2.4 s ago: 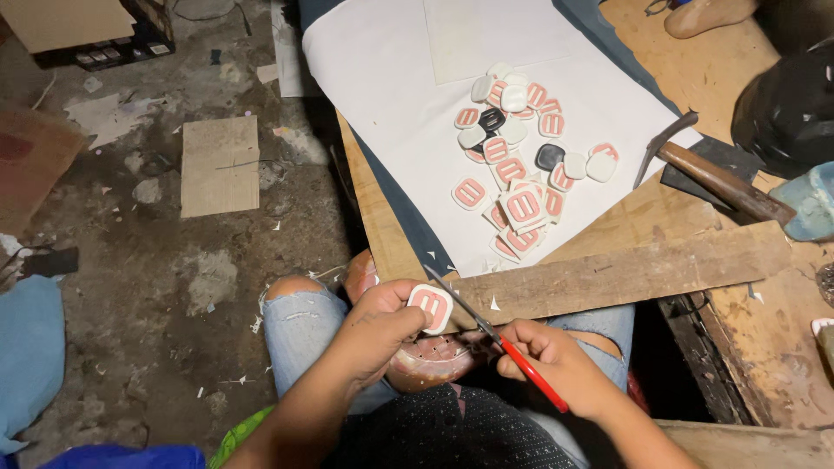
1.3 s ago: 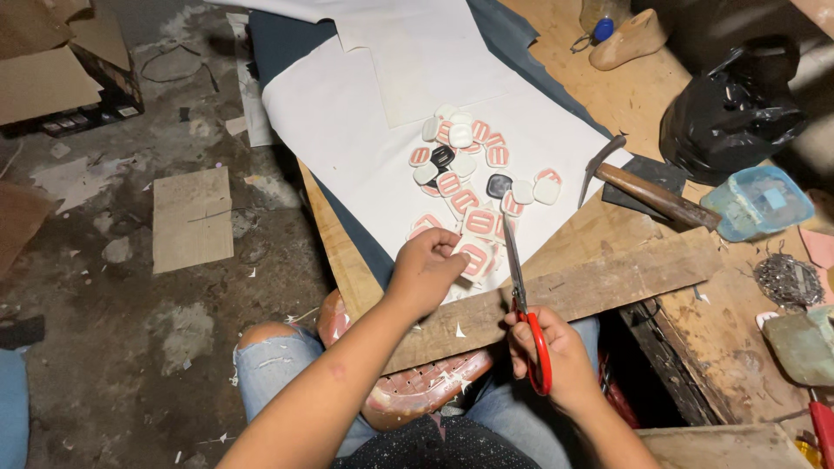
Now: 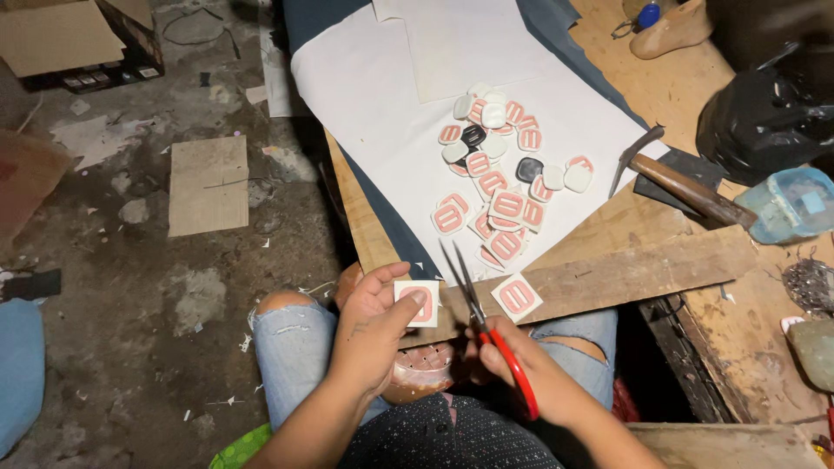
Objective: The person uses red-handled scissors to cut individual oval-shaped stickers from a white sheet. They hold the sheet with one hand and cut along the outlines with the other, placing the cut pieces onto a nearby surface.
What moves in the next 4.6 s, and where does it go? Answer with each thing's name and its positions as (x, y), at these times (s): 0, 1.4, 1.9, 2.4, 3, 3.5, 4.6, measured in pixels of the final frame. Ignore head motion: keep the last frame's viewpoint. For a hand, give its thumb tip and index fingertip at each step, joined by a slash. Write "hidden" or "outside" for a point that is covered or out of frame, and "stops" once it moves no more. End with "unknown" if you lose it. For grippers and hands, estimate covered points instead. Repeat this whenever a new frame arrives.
red-handled scissors: (485, 332) (484, 350) (471, 351) (484, 356) (474, 352) (480, 356) (484, 358)
white sticker with pink logo: (417, 304) (399, 315) (411, 322) (404, 325) (408, 305) (405, 307) (405, 312)
left hand: (418, 296)/(412, 270) (412, 311)/(407, 292) (422, 319)/(428, 306) (415, 327)/(425, 313) (416, 311)/(426, 295) (414, 313)/(421, 294) (408, 323)/(423, 300)
right hand: (483, 348)/(476, 338) (481, 375)/(479, 368) (466, 375)/(463, 364) (484, 383)/(485, 374) (470, 377)/(470, 365) (476, 378)/(475, 371) (483, 384)/(489, 380)

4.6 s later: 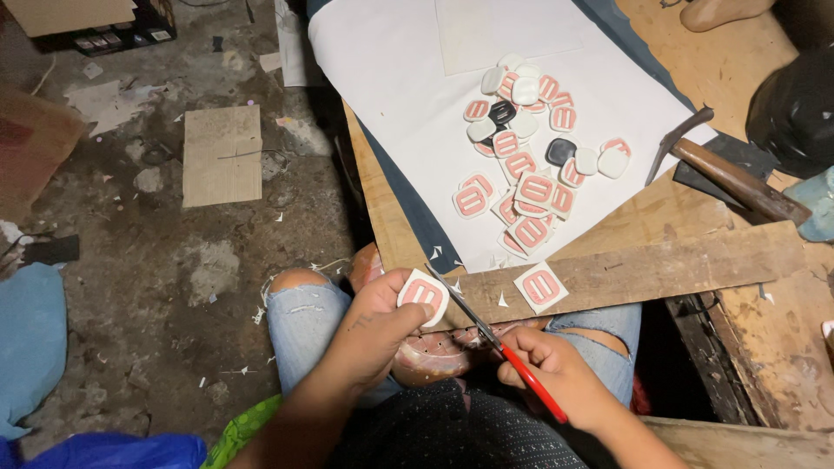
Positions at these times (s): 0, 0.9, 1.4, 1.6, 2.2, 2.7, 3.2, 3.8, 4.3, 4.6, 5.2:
red-handled scissors: (500, 347) (503, 350) (545, 338) (562, 333) (542, 331) (494, 330) (500, 338) (491, 341) (494, 340) (501, 342) (502, 344)
white sticker with pink logo: (424, 298) (436, 313) (463, 230) (472, 205) stops
white sticker with pink logo: (541, 287) (541, 287) (541, 287) (541, 287) (483, 272) (452, 290) (445, 291) (448, 307) (449, 309) (445, 304) (434, 294)
left hand: (426, 309)/(441, 286) (433, 320)/(452, 303) (458, 244)/(445, 215) (498, 243)/(482, 213) (494, 275)/(498, 275) (452, 282)/(469, 282) (450, 285)/(465, 287) (457, 307)/(465, 297) (458, 310)/(466, 301) (451, 305)/(462, 298) (444, 295)/(450, 281)
right hand: (498, 372)/(504, 369) (503, 372)/(495, 365) (550, 355)/(529, 356) (567, 347)/(542, 344) (537, 348)/(516, 333) (488, 349)/(478, 335) (497, 357)/(485, 345) (489, 363)/(479, 340) (489, 365)/(483, 346) (494, 363)/(484, 346) (501, 369)/(500, 364)

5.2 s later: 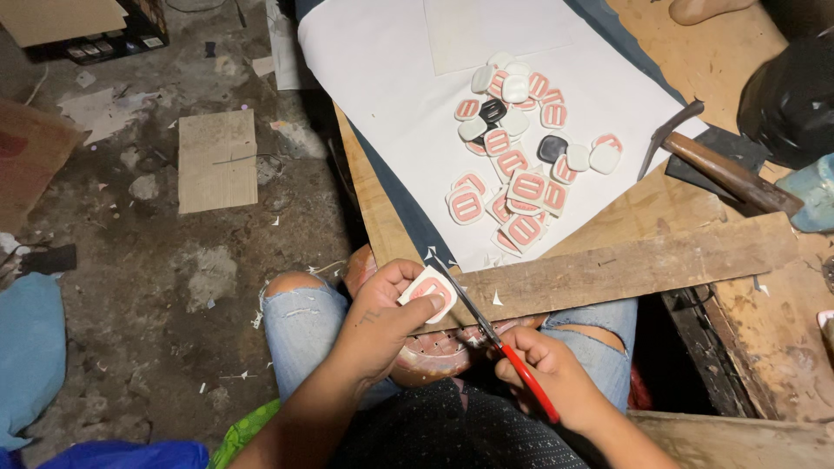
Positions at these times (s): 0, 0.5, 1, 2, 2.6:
red-handled scissors: (499, 343) (490, 341) (502, 350) (502, 344) (528, 325)
white sticker with pink logo: (429, 294) (441, 308) (432, 304) (442, 312) (452, 272)
left hand: (438, 296)/(445, 281) (448, 312)/(464, 299) (434, 312)/(455, 301) (445, 319)/(457, 301) (454, 277)/(450, 249)
right hand: (499, 367)/(497, 363) (488, 367)/(479, 347) (502, 373)/(500, 367) (499, 367)/(498, 360) (525, 342)/(514, 340)

